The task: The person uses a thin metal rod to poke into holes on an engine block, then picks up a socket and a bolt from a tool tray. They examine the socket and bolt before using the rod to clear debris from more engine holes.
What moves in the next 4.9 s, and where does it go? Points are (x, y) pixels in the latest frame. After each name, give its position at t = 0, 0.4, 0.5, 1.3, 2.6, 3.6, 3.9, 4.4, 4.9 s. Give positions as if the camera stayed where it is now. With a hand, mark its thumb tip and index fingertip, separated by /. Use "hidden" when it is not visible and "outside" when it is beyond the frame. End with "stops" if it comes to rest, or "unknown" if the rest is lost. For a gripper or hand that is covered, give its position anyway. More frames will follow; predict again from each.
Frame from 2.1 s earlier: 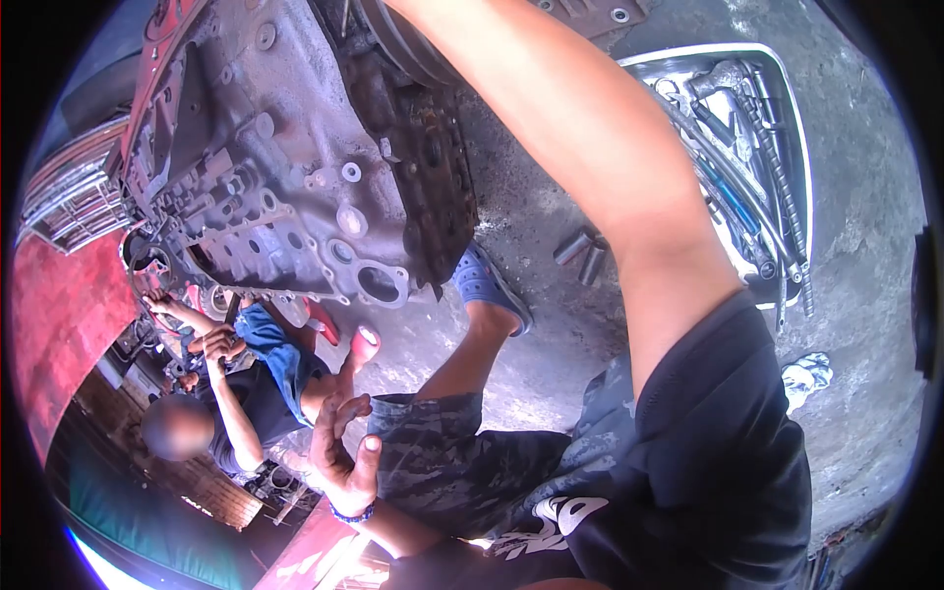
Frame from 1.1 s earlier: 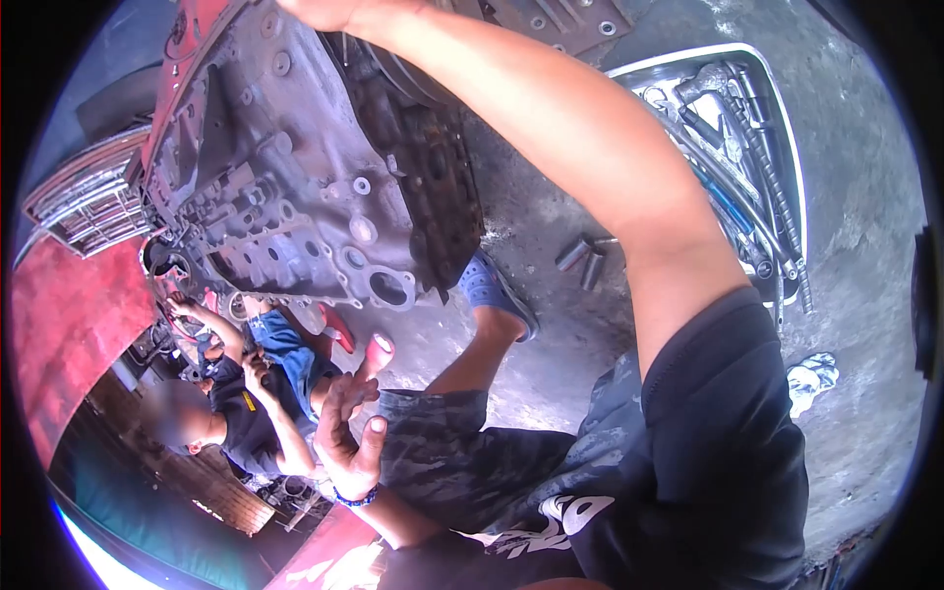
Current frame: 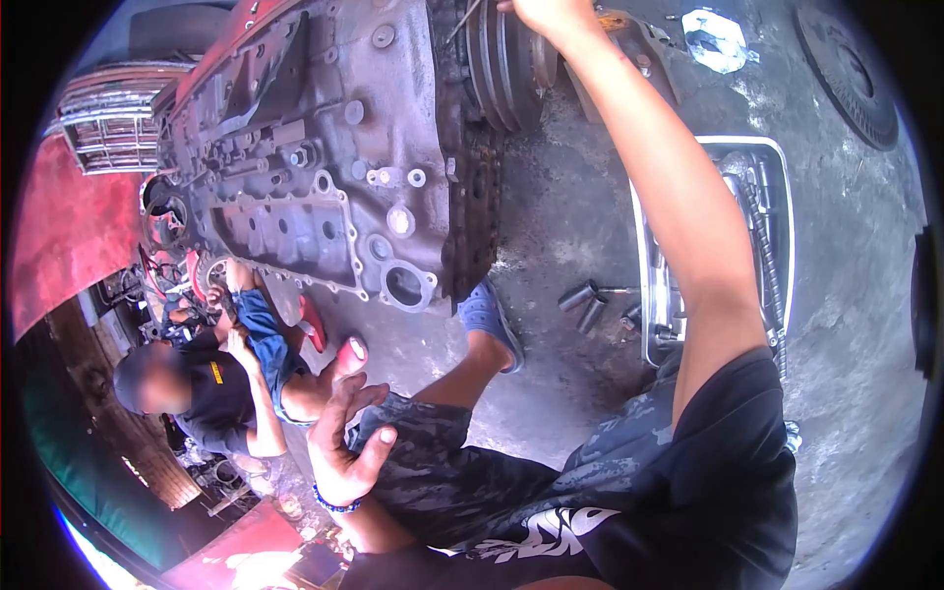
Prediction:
thin metal rod: (463, 21) (463, 23) (469, 31) (460, 36) (463, 28) (321, 60) (294, 124) (264, 251) (259, 369)
right hand: outside outside outside outside outside (355, 90)/(354, 83) (274, 350)/(290, 330) (317, 426)/(319, 411) (326, 433)/(320, 422)

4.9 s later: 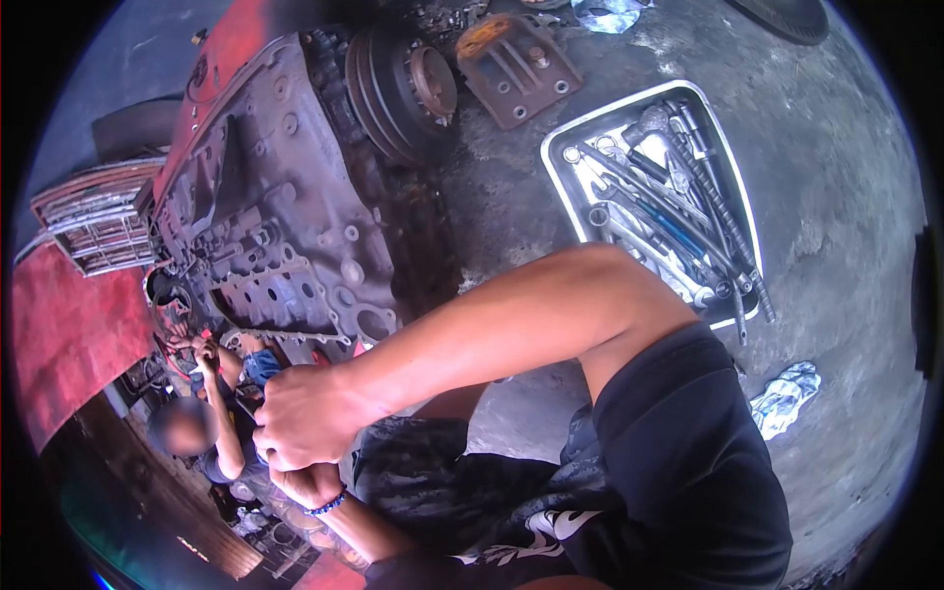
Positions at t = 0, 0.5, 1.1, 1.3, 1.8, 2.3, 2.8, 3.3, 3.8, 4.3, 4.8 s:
thin metal rod: (246, 409) (267, 443) (468, 302) (515, 269) (576, 327) (624, 377) (648, 376) (676, 358) (661, 342) (655, 332) (655, 330)
left hand: (264, 446)/(268, 427) (282, 459)/(283, 445) (381, 441)/(370, 438) (405, 449)/(391, 443) (465, 480)/(466, 478) (542, 457)/(541, 452) (523, 466)/(522, 452) (510, 473)/(506, 459) (510, 473)/(508, 455) (496, 474)/(492, 457) (489, 469)/(486, 452)
right hand: (303, 451)/(298, 443) (295, 430)/(298, 422) (503, 279)/(506, 271) (536, 267)/(537, 258) (660, 368)/(672, 336) (614, 426)/(615, 417) (658, 406)/(654, 397) (685, 389)/(684, 379) (669, 384)/(673, 370) (666, 371)/(672, 366) (659, 363)/(665, 358)

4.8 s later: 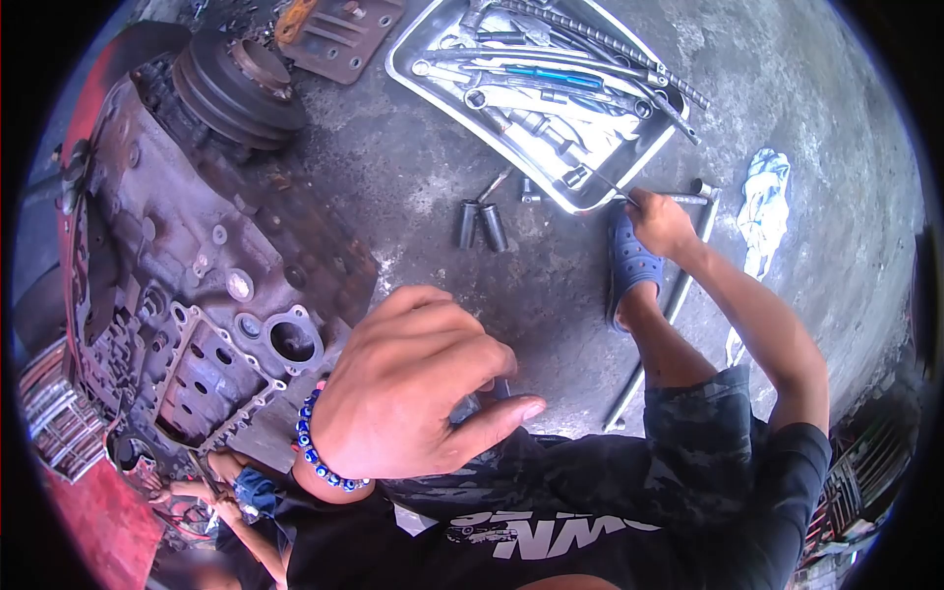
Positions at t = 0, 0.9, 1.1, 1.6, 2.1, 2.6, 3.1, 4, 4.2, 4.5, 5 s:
thin metal rod: (603, 180) (634, 171) (633, 162) (530, 204) (291, 140) (307, 186) (321, 160) (307, 188) (308, 193) (324, 199) (301, 277)
ribbed steel bar and long tool handles: (605, 41) (605, 41) (605, 41) (605, 41) (605, 41) (602, 42) (585, 65) (564, 98) (569, 95) (601, 85) (613, 58)
left hand: (517, 406)/(491, 376) (518, 401)/(492, 374) (518, 402)/(491, 375) (491, 300)/(449, 242) (333, 224)/(374, 244) (381, 296)/(364, 284) (375, 260)/(366, 251) (367, 287)/(352, 268) (377, 301)/(355, 281) (390, 312)/(363, 297) (403, 325)/(354, 350)
right hand: (630, 209)/(632, 204) (663, 190)/(668, 188) (660, 179)/(662, 179) (561, 248)/(548, 250) (517, 257)/(503, 213) (690, 132)/(700, 87) (665, 154)/(666, 135) (597, 207)/(609, 189) (601, 202)/(614, 182) (655, 173)/(657, 155) (695, 136)/(695, 112)

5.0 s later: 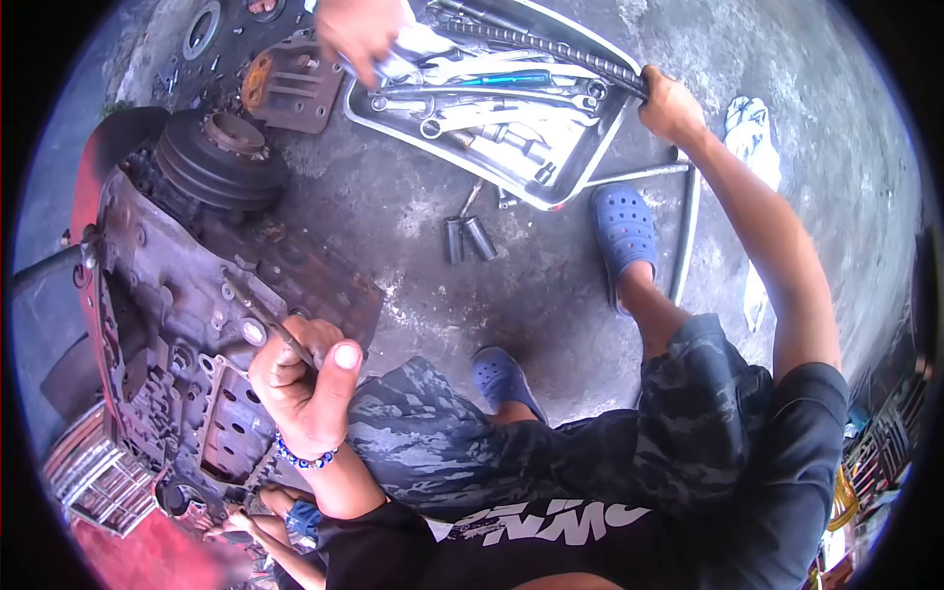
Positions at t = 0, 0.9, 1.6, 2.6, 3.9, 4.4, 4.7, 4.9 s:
thin metal rod: (273, 320) (275, 316) (268, 336) (261, 257) (277, 251) (277, 243) (267, 261) (273, 261)
large socket with adapter: (522, 143) (522, 143) (522, 143) (454, 244) (376, 263) (386, 266) (493, 213) (531, 178)
left hand: (355, 345)/(323, 370) (357, 341)/(323, 370) (339, 362)/(314, 390) (343, 320)/(303, 276) (362, 307)/(282, 261) (357, 315)/(287, 274) (335, 315)/(281, 273) (338, 322)/(287, 272)
right hand: (651, 103)/(646, 78) (571, 183)/(551, 152) (536, 166)/(535, 142) (523, 299)/(483, 276) (413, 355)/(421, 323) (425, 353)/(432, 321) (508, 266)/(513, 245) (539, 221)/(543, 208)

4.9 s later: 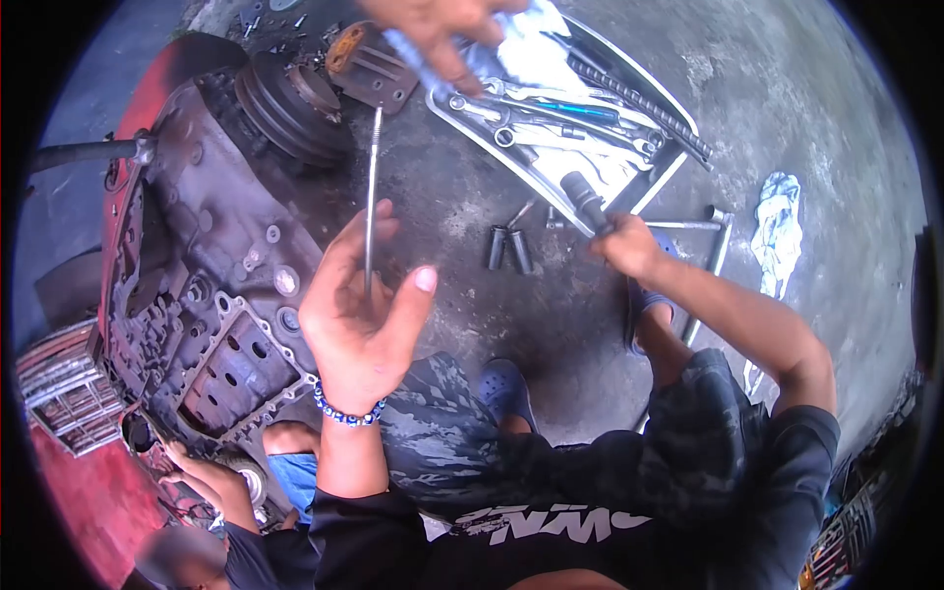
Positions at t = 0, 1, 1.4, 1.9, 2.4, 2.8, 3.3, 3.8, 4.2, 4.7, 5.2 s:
thin metal rod: (372, 199) (403, 209) (366, 209) (360, 203) (372, 199) (363, 210) (336, 232) (306, 249) (294, 266) (308, 249) (311, 238)
large socket with adapter: (588, 205) (505, 268) (525, 226) (598, 208) (606, 194) (604, 183) (587, 187) stops
left hand: (420, 275)/(380, 215) (463, 309)/(428, 240) (420, 290)/(391, 237) (413, 286)/(387, 228) (422, 285)/(396, 225) (417, 293)/(385, 234) (393, 310)/(359, 249) (366, 326)/(328, 266) (357, 336)/(316, 281) (365, 313)/(327, 263) (364, 306)/(329, 259)
right hand: (589, 245)/(593, 235) (527, 303)/(518, 283) (545, 284)/(544, 265) (601, 237)/(614, 227) (624, 199)/(634, 177) (630, 182)/(634, 148) (613, 186)/(603, 159) (591, 176)/(571, 154) (584, 163)/(567, 145) (576, 136)/(573, 129) (539, 147)/(546, 139)

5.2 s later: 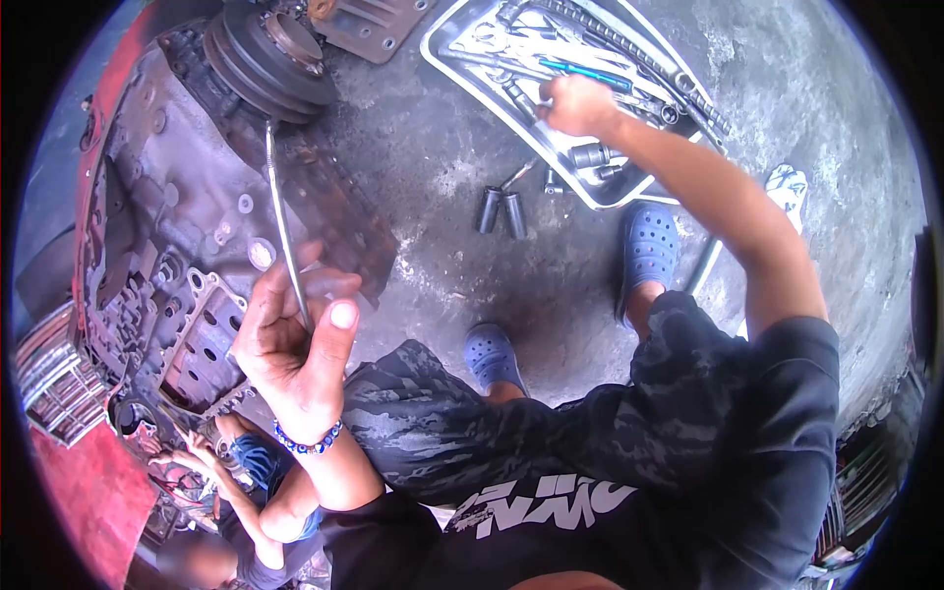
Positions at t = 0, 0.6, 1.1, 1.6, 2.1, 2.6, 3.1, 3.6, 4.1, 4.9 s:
thin metal rod: (283, 224) (270, 264) (280, 245) (389, 153) (429, 167) (409, 186) (387, 168) (400, 149) (436, 152) (439, 151)
deep steel socket: (518, 97) (518, 97) (519, 111) (510, 225) (521, 224) (477, 231) (471, 208) (483, 198) (507, 177) (492, 168)
left hand: (350, 305)/(307, 246) (333, 330)/(288, 277) (344, 314)/(300, 261) (423, 238)/(401, 178) (444, 261)/(431, 199) (435, 273)/(410, 220) (433, 269)/(395, 212) (429, 250)/(404, 191) (462, 256)/(432, 206) (478, 238)/(449, 184)
right hand: (545, 108)/(552, 100) (531, 114)/(528, 106) (529, 125)/(526, 117) (554, 230)/(513, 204) (562, 174)/(524, 188) (523, 190)/(495, 181) (503, 226)/(478, 182) (518, 230)/(491, 167) (524, 186)/(502, 123) (508, 185)/(471, 107)

